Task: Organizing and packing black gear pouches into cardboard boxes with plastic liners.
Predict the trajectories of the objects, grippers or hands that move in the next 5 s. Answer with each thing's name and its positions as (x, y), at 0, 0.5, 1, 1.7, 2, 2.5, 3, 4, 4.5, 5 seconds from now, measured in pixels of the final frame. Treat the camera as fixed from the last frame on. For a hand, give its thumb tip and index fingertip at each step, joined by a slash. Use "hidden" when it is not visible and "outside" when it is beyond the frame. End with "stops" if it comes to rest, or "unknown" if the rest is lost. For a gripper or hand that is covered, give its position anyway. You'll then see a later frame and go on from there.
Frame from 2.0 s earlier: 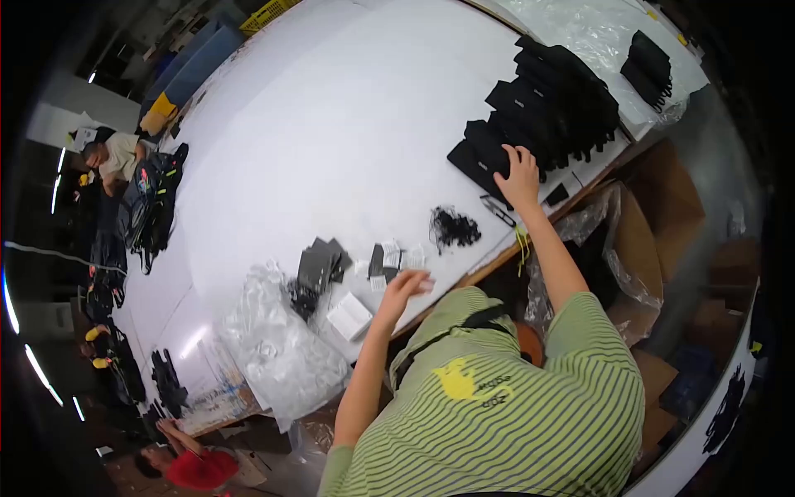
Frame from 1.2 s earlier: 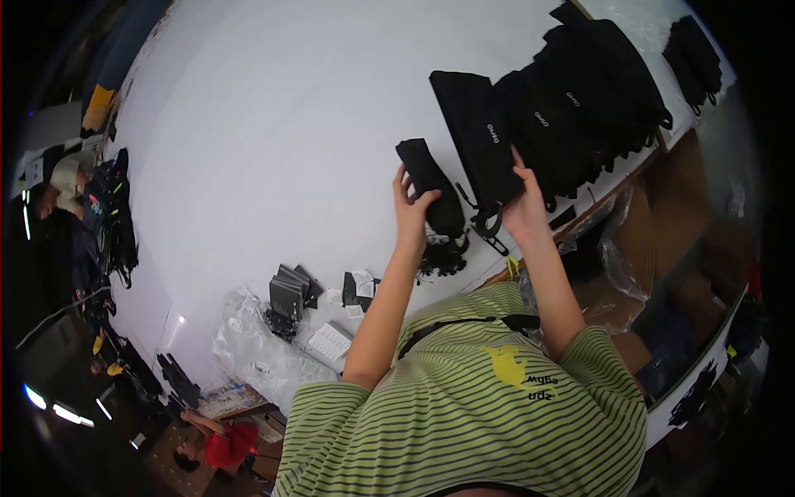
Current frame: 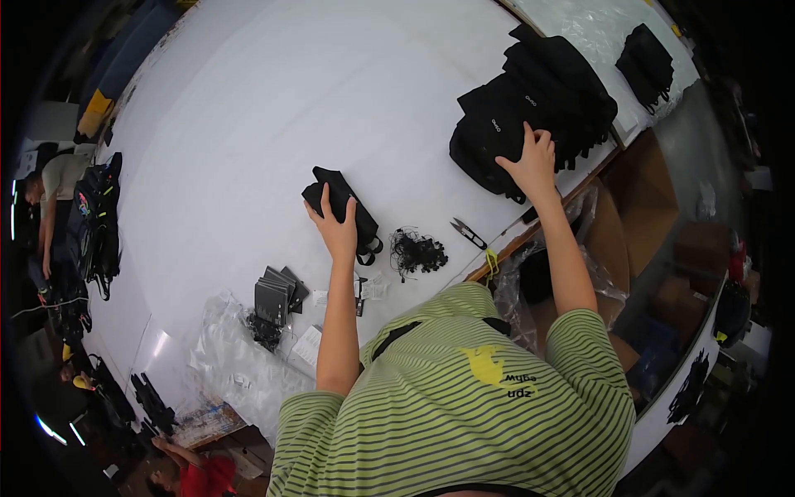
bundle of black pouches: (340, 209) (340, 199) (350, 194) (346, 201) (342, 206) (340, 209) (343, 204) (349, 200) (352, 197) (358, 193)
black zippered pouch: (497, 128) (353, 186) (365, 189) (361, 189) hidden hidden hidden hidden hidden hidden
black zippered pouch: hidden hidden (542, 79) (408, 113) (378, 176) (378, 171) (368, 186) hidden hidden hidden
black zippered pouch: hidden hidden (557, 70) (428, 99) (402, 142) (409, 138) (409, 138) (408, 138) (391, 151) hidden
black zippered pouch: hidden hidden (576, 66) (445, 73) (435, 107) (435, 107) (435, 107) (435, 107) (435, 107) (432, 99)
left hand: (353, 199)/(326, 184) (363, 195)/(348, 173) (372, 195)/(351, 174) (370, 194)/(347, 172) (368, 198)/(346, 177) (364, 202)/(342, 181) (375, 202)/(365, 178) unknown
right hand: (508, 155)/(527, 122) (372, 220)/(368, 183) (562, 95)/(567, 46) (450, 133)/(452, 101) (417, 175)/(417, 144) (396, 170)/(397, 144) (389, 194)/(375, 184) (406, 180)/(406, 150) (410, 178)/(401, 151) (427, 124)/(434, 90)

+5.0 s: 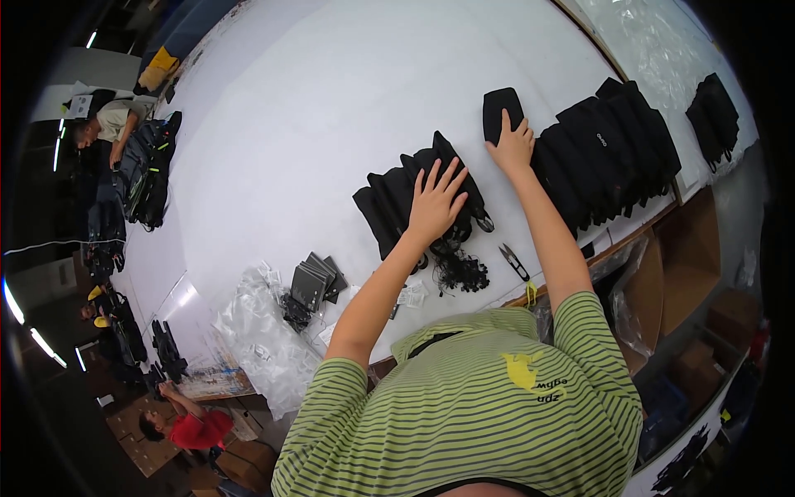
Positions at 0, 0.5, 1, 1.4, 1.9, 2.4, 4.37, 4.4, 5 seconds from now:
bundle of black pouches: (413, 201) (420, 197) (423, 198) (419, 200) (424, 197) (425, 196) (446, 187) (446, 186) (446, 170)
black zippered pouch: (502, 117) (469, 166) (476, 169) hidden hidden hidden hidden hidden hidden
black zippered pouch: hidden (536, 184) (536, 177) (490, 173) (481, 169) (481, 173) hidden hidden hidden
black zippered pouch: hidden hidden hidden hidden (533, 180) (525, 175) (503, 151) (502, 152) hidden
right hand: (493, 141)/(505, 108) (482, 207)/(479, 168) (537, 203)/(534, 174) (502, 159)/(497, 138) (490, 168)/(484, 156) (528, 187)/(538, 166) (497, 185)/(502, 171) (494, 187)/(500, 176) (495, 171)/(498, 149)

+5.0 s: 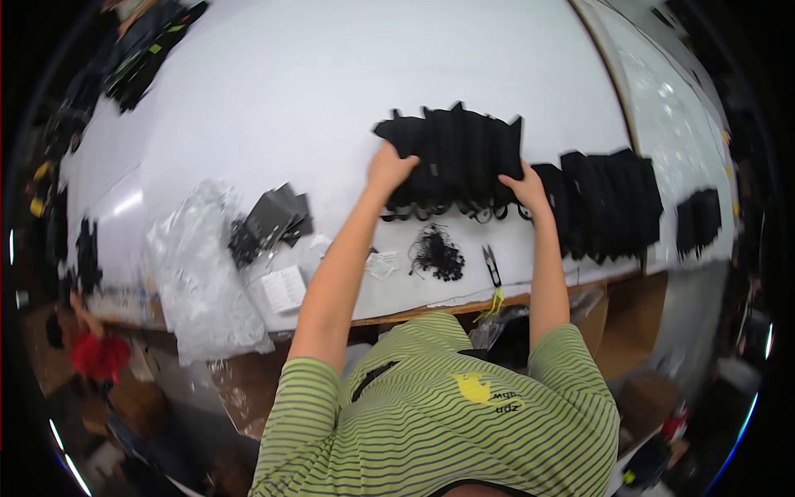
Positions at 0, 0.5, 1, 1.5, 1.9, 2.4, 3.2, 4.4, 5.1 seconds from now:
bundle of black pouches: (453, 155) (446, 155) (384, 134) (262, 373) (312, 342) (325, 306) (327, 300) (283, 343) hidden
left hand: (414, 158)/(392, 139) (430, 160)/(395, 138) (346, 177)/(303, 147) (263, 412)/(255, 409) (306, 359)/(306, 358) (318, 324)/(318, 328) (326, 309)/(313, 303) (295, 389)/(300, 386) (339, 337)/(348, 333)
right hand: (498, 176)/(506, 158) (463, 176)/(485, 155) (414, 181)/(432, 147) (275, 392)/(261, 364) (307, 344)/(307, 331) (323, 303)/(322, 292) (330, 299)/(335, 287) (329, 353)/(325, 347) (524, 268)/(525, 263)

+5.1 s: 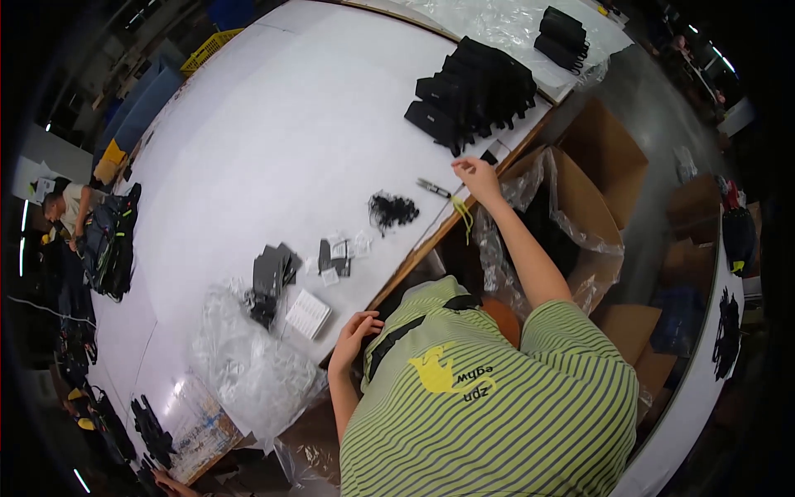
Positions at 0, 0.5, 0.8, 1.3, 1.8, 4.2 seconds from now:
bundle of black pouches: (432, 124) (430, 125) (402, 140) (373, 162) (372, 149) hidden
black zippered pouch: (442, 99) (442, 99) (442, 99) (434, 109) (384, 155) hidden
left hand: (369, 318)/(377, 314) (419, 179)/(420, 180) (411, 143)/(393, 159) (377, 168)/(373, 173) (388, 156)/(364, 164) (375, 402)/(371, 420)
right hand: (455, 168)/(455, 166) (441, 155)/(442, 130) (420, 168)/(415, 142) (451, 109)/(442, 95) (400, 169)/(393, 167) (379, 131)/(365, 115)

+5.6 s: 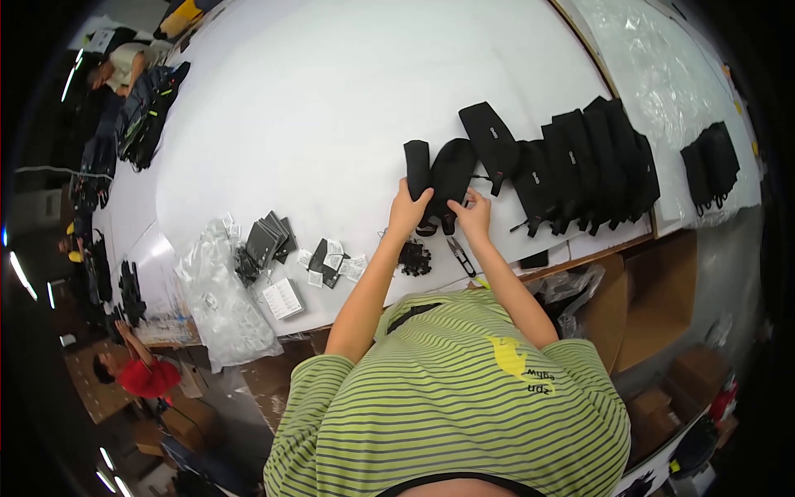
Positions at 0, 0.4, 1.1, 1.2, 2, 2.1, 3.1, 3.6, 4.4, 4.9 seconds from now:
bundle of black pouches: (419, 174) (404, 181) (411, 183) (414, 182) (420, 178) (422, 178) hidden hidden (429, 176) (427, 178)
black zippered pouch: (450, 176) (422, 178) (426, 180) (429, 180) hidden hidden hidden hidden hidden hidden
black zippered pouch: (489, 139) (489, 139) (477, 137) (480, 141) (441, 172) (443, 172) hidden hidden hidden hidden
black zippered pouch: (534, 181) (534, 181) (534, 181) (534, 181) (534, 181) (522, 169) hidden hidden hidden hidden
black zippered pouch: hidden hidden hidden hidden hidden hidden (603, 151) (603, 154) (489, 170) (482, 161)
left hand: (430, 190)/(409, 179) (401, 189)/(391, 181) (428, 189)/(387, 167) (430, 189)/(389, 166) (447, 185)/(444, 160) (448, 186)/(445, 160) unknown
right hand: (449, 203)/(468, 189) (427, 211)/(431, 180) (464, 175)/(468, 152) (485, 162)/(498, 134) (459, 193)/(462, 173) (495, 188)/(505, 157) (581, 166)/(602, 139) (589, 175)/(599, 156) (476, 195)/(492, 187) (506, 171)/(499, 155)

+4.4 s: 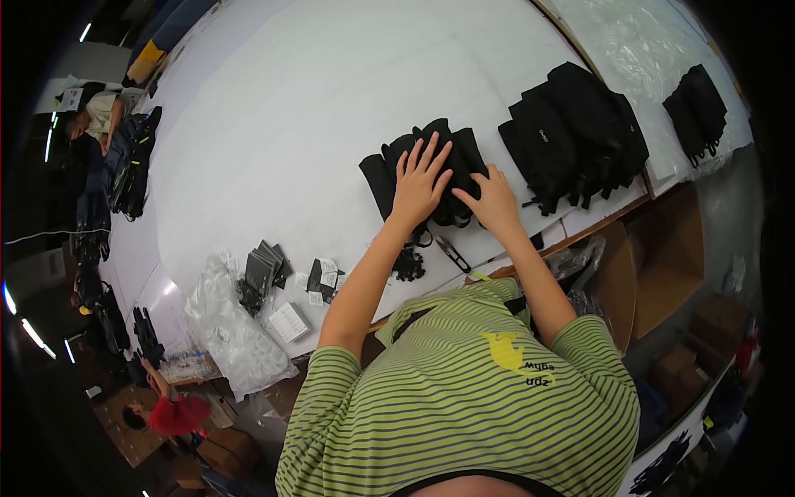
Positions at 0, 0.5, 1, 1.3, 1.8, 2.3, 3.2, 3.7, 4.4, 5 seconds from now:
bundle of black pouches: (407, 180) (407, 182) (424, 176) stops
black zippered pouch: hidden (522, 156) (522, 156) (516, 158) (476, 152) hidden hidden hidden hidden hidden
black zippered pouch: hidden hidden hidden hidden (587, 109) (585, 113) (485, 149) (478, 151) hidden hidden
black zippered pouch: hidden hidden hidden hidden hidden hidden (554, 121) (550, 119) (498, 141) (490, 150)
left hand: (450, 173)/(449, 144) (459, 172)/(453, 142) (469, 173)/(469, 147) unknown
right hand: (459, 190)/(475, 178) (487, 158)/(477, 143) (540, 160)/(562, 133) (522, 166)/(535, 148) (488, 153)/(481, 143) (577, 125)/(584, 95) (486, 151)/(485, 139) (546, 147)/(555, 115) (501, 160)/(521, 137) (528, 172)/(540, 140)

